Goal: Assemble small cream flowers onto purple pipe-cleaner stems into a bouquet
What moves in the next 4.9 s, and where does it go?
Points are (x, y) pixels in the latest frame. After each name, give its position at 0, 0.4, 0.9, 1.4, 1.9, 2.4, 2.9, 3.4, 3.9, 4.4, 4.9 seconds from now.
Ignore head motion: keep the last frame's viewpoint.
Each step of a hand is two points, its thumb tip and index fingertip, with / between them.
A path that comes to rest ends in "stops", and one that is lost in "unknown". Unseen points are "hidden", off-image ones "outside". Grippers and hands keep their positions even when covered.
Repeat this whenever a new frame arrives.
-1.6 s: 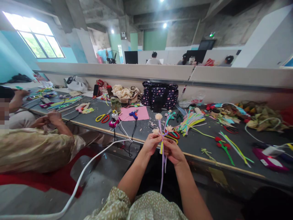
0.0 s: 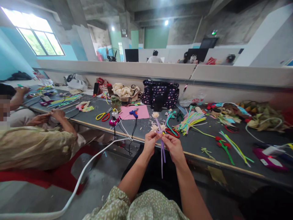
cream flower bouquet with purple pipe-cleaner stems: (161, 134) (162, 135) (163, 133) (162, 134) (163, 134) (166, 137) stops
left hand: (177, 134)/(177, 135) (177, 135)/(177, 135) (179, 134)/(178, 133) (178, 135)/(178, 135) (179, 135)/(179, 134) (183, 138)/(182, 138) (184, 138)/(184, 137) (184, 139)/(183, 138) (184, 138)/(183, 139) stops
right hand: (178, 136)/(178, 139) (178, 138)/(179, 141) (179, 136)/(179, 137) (178, 138)/(178, 137) (180, 137)/(180, 136) (185, 135)/(187, 132) (190, 136)/(187, 131) (192, 136)/(185, 133) (187, 138)/(184, 132) (187, 138)/(185, 132) (187, 137)/(188, 128)

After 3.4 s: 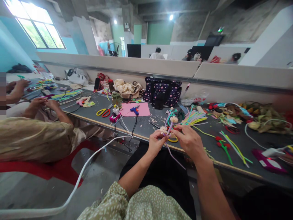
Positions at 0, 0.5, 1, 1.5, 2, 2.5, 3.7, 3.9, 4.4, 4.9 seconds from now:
right hand: (192, 134)/(186, 131) (188, 136)/(185, 130) (188, 136)/(186, 130) (187, 136)/(189, 126) (185, 138)/(187, 128) (187, 136)/(187, 134) (182, 140)/(180, 139) (182, 140)/(180, 140) (182, 141)/(181, 141) (184, 140)/(183, 139)

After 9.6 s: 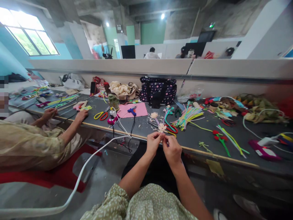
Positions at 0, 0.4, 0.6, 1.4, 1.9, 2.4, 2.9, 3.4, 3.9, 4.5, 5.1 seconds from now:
cream flower bouquet with purple pipe-cleaner stems: (163, 133) (162, 134) (163, 134) (163, 134) (163, 135) (164, 136) (167, 136) (167, 138) (166, 135) (164, 132) (165, 135)
left hand: (179, 134)/(180, 137) (179, 135)/(180, 137) (179, 135)/(180, 136) (179, 135)/(179, 136) (179, 136)/(180, 137) (180, 137)/(181, 138) (183, 139)/(183, 139) (182, 141)/(182, 143) (183, 137)/(182, 139) (181, 136)/(182, 136) (184, 138)/(182, 139)
right hand: (180, 138)/(179, 139) (180, 138)/(179, 139) (181, 138)/(180, 138) (180, 139)/(179, 139) (180, 139)/(179, 138) (180, 141)/(180, 140) (184, 137)/(184, 137) (183, 139)/(183, 139) (183, 137)/(183, 136) (182, 133)/(182, 132) (183, 136)/(183, 136)

